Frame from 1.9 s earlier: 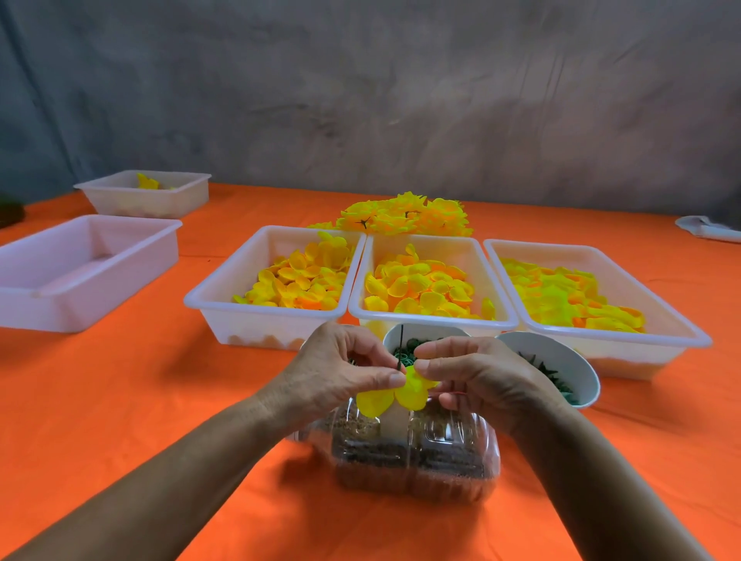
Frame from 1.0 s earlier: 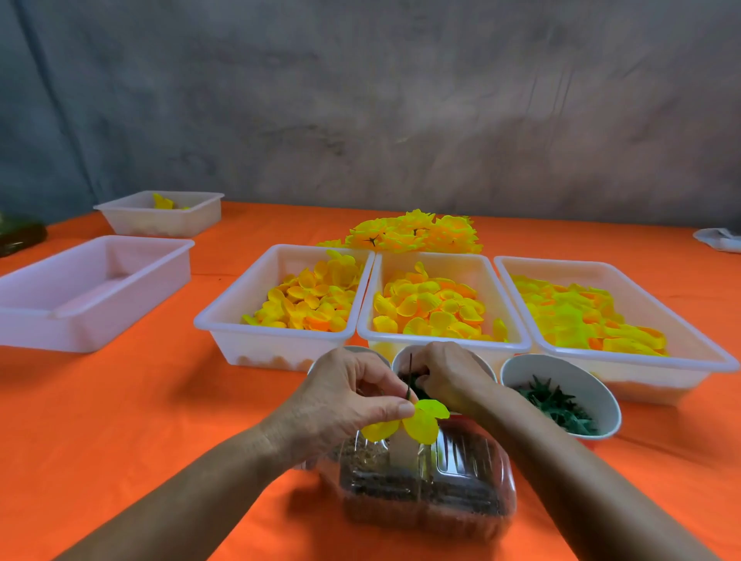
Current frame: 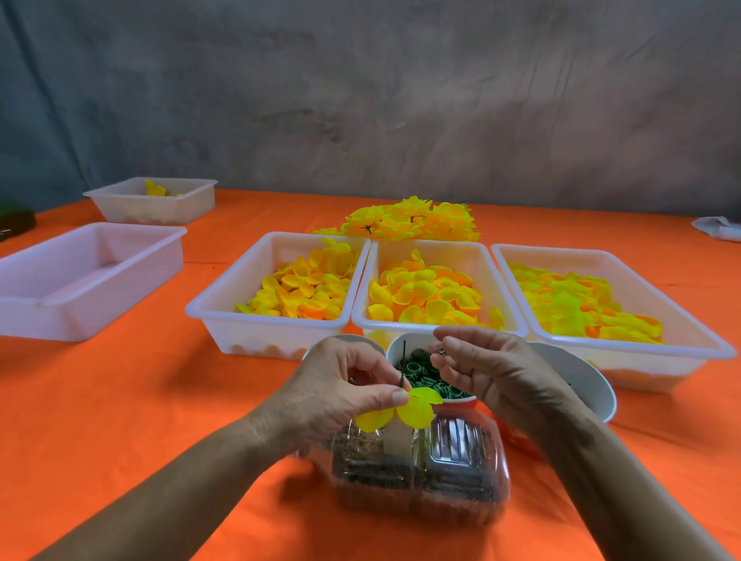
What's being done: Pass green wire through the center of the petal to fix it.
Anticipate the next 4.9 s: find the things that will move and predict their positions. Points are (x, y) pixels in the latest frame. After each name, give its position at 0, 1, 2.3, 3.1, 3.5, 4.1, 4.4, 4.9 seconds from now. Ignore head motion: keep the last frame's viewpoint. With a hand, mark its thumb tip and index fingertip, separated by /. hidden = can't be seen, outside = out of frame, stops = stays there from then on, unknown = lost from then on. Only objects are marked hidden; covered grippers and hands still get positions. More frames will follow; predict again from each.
green plastic ring piece: (441, 352) (417, 359) (408, 342) (398, 347) (400, 346) (402, 344) (399, 346) (399, 351)
left hand: (415, 399)/(411, 394) (413, 388)/(409, 373) (413, 378)/(411, 374) (418, 374)/(408, 380) stops
right hand: (448, 347)/(435, 339) (422, 382)/(412, 348) (409, 360)/(404, 330) (396, 364)/(394, 338) (399, 363)/(399, 343) (402, 360)/(399, 338) (399, 361)/(397, 339) (398, 369)/(395, 350)

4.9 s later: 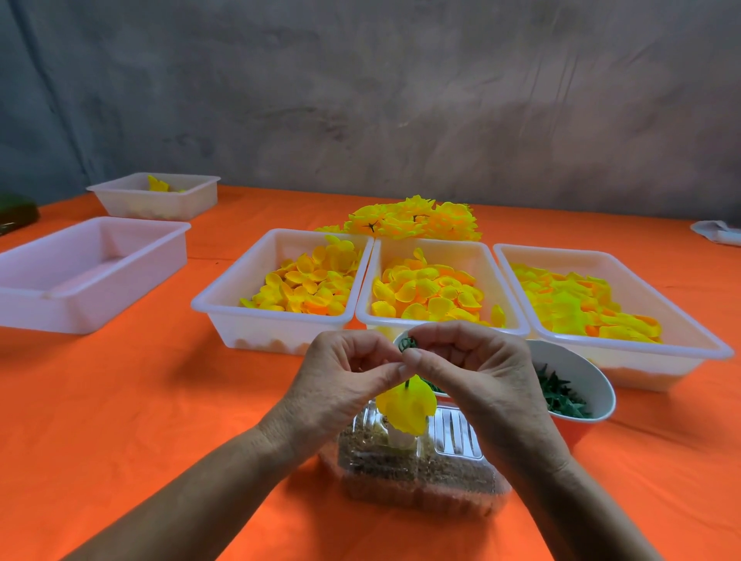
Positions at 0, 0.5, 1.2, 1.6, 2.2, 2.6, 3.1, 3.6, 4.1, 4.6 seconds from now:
green plastic ring piece: (408, 344) (409, 358) (408, 374) (407, 374) (407, 384) (406, 388) (404, 388) hidden hidden hidden
left hand: (423, 366)/(414, 373) (399, 362)/(409, 362) (406, 377)/(406, 372) (405, 373)/(403, 377) (409, 381)/(407, 380) (400, 377)/(402, 371) (404, 384)/(401, 382) (426, 388)/(409, 385) stops
right hand: (407, 361)/(403, 343) (396, 372)/(400, 353) (411, 388)/(399, 370) (407, 385)/(399, 375) (407, 386)/(403, 382) (414, 381)/(407, 377) (403, 391)/(405, 390) (413, 394)/(418, 391) (427, 306)/(432, 297) (448, 291)/(449, 280)

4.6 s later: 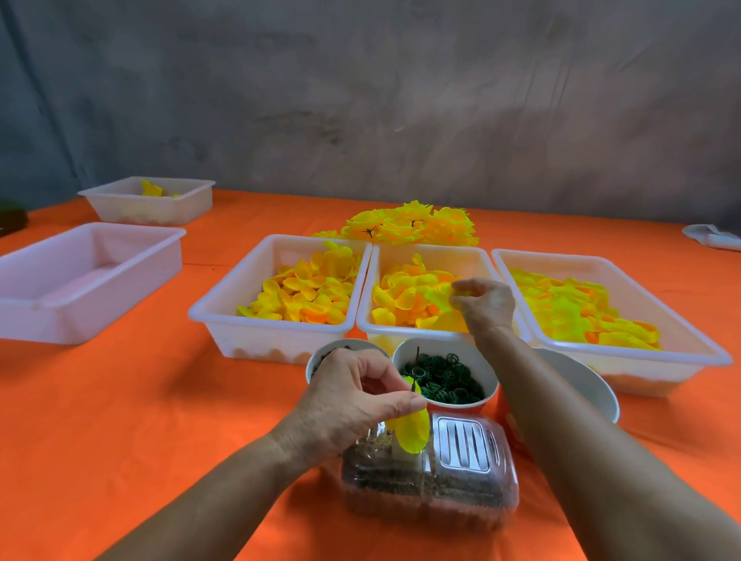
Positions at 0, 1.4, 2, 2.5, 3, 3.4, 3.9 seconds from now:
large yellow four-lobed petal: (443, 303) (417, 310) (424, 314) (417, 328) (412, 341) (405, 344) (407, 355)
left hand: (429, 403)/(413, 402) (408, 320)/(403, 314) (403, 316)/(396, 317) (405, 325)/(397, 326) (402, 335)/(394, 334) (397, 339)/(394, 339) (396, 344)/(392, 339)
right hand: (448, 298)/(449, 287) (420, 291)/(424, 297) (426, 328)/(415, 309) (422, 339)/(413, 339) (427, 354)/(413, 350) (413, 356)/(408, 349) (421, 358)/(414, 348)

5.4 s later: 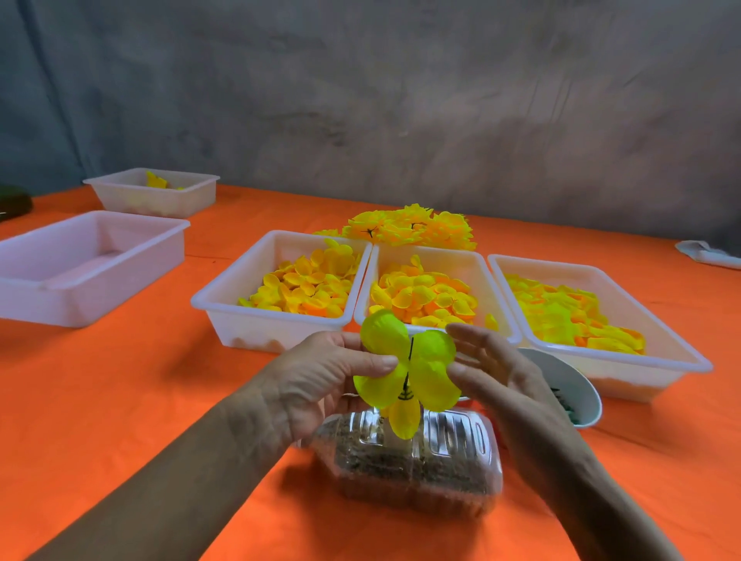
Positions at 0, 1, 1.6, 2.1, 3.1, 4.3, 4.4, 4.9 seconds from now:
large yellow four-lobed petal: (409, 362) (404, 393) (403, 396) (403, 397) (408, 409) stops
left hand: (400, 367)/(407, 354) (397, 380)/(404, 381) (400, 387)/(400, 386) (399, 390)/(389, 357) (422, 394)/(408, 384) stops
right hand: (443, 375)/(436, 329) (402, 386)/(408, 357) (405, 391)/(403, 369) (408, 380)/(413, 370) (455, 314)/(451, 314) (490, 305)/(485, 302) (483, 288)/(477, 288) (455, 290)/(463, 282)

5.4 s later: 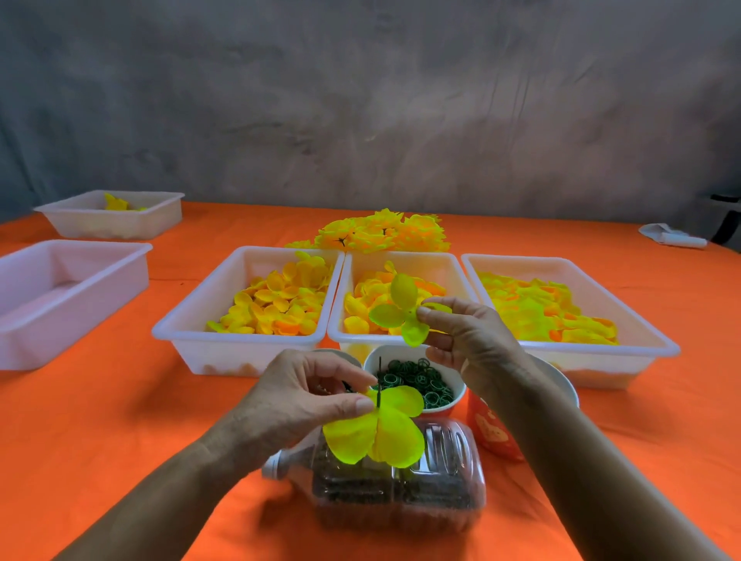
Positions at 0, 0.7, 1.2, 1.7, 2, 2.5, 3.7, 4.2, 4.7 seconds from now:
large yellow four-lobed petal: (377, 423) (377, 422) (386, 427) (389, 425) (385, 428) (383, 431) (383, 432) (383, 430) (401, 411)
small yellow four-lobed petal: (406, 310) (410, 317) (407, 321) (403, 326) (416, 317) (464, 316) hidden hidden hidden
left hand: (374, 414)/(381, 389) (367, 392)/(370, 383) (396, 409)/(387, 396) (390, 410)/(381, 401) (392, 408)/(381, 401) (394, 411)/(382, 403) (392, 412)/(378, 405) (393, 409)/(380, 403) (391, 400)/(380, 394)
right hand: (413, 311)/(421, 304) (411, 318)/(418, 310) (411, 320)/(419, 317) (410, 319)/(414, 314) (429, 320)/(428, 313) (474, 312)/(460, 297) (426, 311)/(446, 314) (430, 330)/(433, 322) (376, 296)/(380, 286)

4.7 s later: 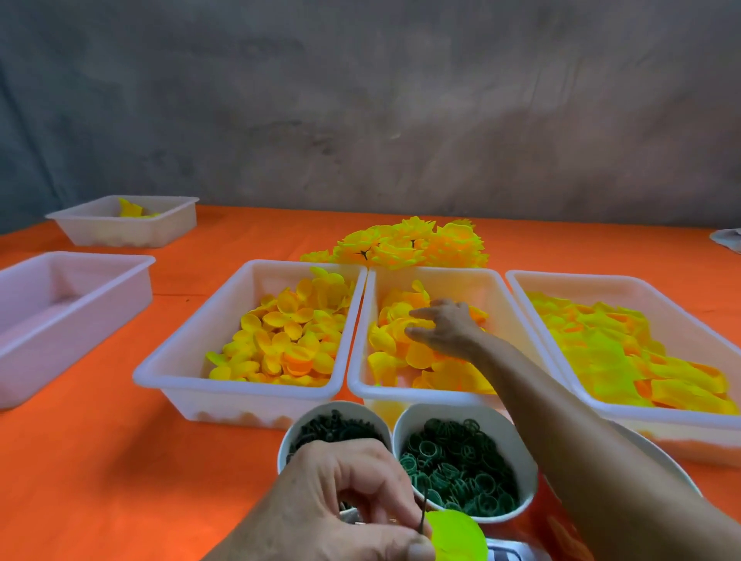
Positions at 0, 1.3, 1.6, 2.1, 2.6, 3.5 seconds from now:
large yellow four-lobed petal: (452, 539) outside outside (407, 552) stops
large yellow four-lobed petal: hidden (461, 299) (452, 311) (448, 335) (429, 346) (464, 325)
left hand: (443, 554)/(426, 551) outside/(423, 557) outside/(419, 559) (398, 376)/(388, 391) (394, 341)/(403, 338) (438, 267)/(427, 321)
right hand: (405, 326)/(408, 312) (462, 293)/(476, 274) (463, 301)/(460, 308) (431, 332)/(475, 340) (442, 330)/(444, 335) (467, 309)/(469, 310)

